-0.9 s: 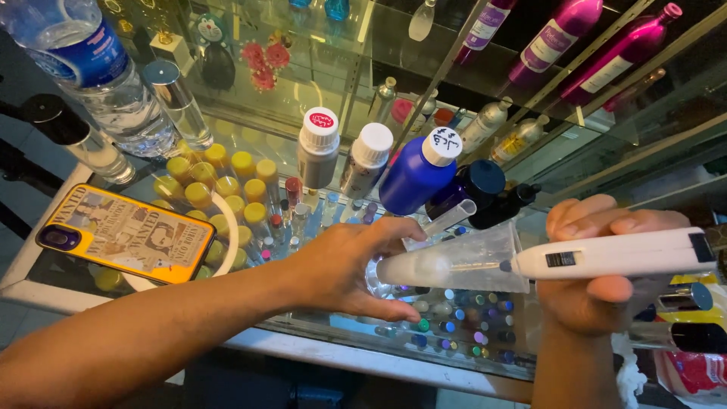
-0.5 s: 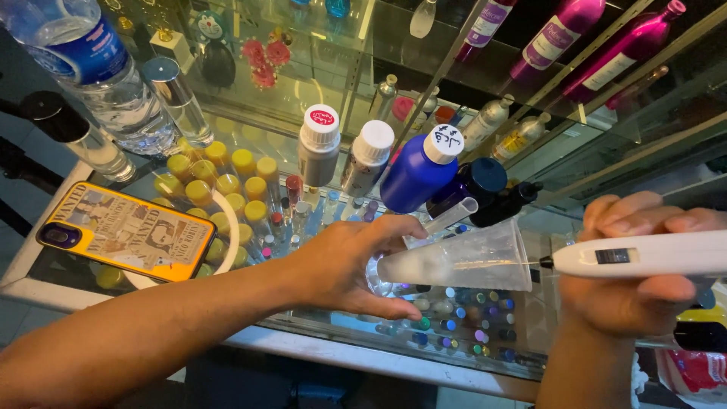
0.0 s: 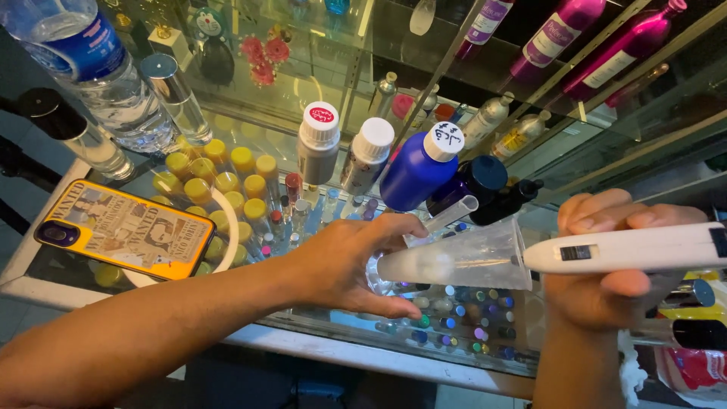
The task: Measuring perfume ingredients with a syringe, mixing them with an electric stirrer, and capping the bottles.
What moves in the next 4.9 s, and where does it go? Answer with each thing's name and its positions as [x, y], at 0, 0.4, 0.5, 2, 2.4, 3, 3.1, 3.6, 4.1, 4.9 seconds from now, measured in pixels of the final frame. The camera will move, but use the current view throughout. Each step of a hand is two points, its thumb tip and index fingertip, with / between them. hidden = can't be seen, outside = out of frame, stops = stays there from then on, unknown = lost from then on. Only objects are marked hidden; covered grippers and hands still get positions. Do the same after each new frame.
white handheld electric stirrer: [622, 250] [598, 250] [600, 251] [623, 252] [607, 251] [596, 250] [596, 250] [627, 249] [630, 250] outside
right hand: [625, 282]/[638, 222] [599, 286]/[613, 226] [601, 284]/[615, 227] [630, 285]/[639, 224] [607, 286]/[622, 225] [598, 285]/[612, 225] [599, 285]/[611, 225] [639, 282]/[647, 224] [648, 287]/[650, 226] outside

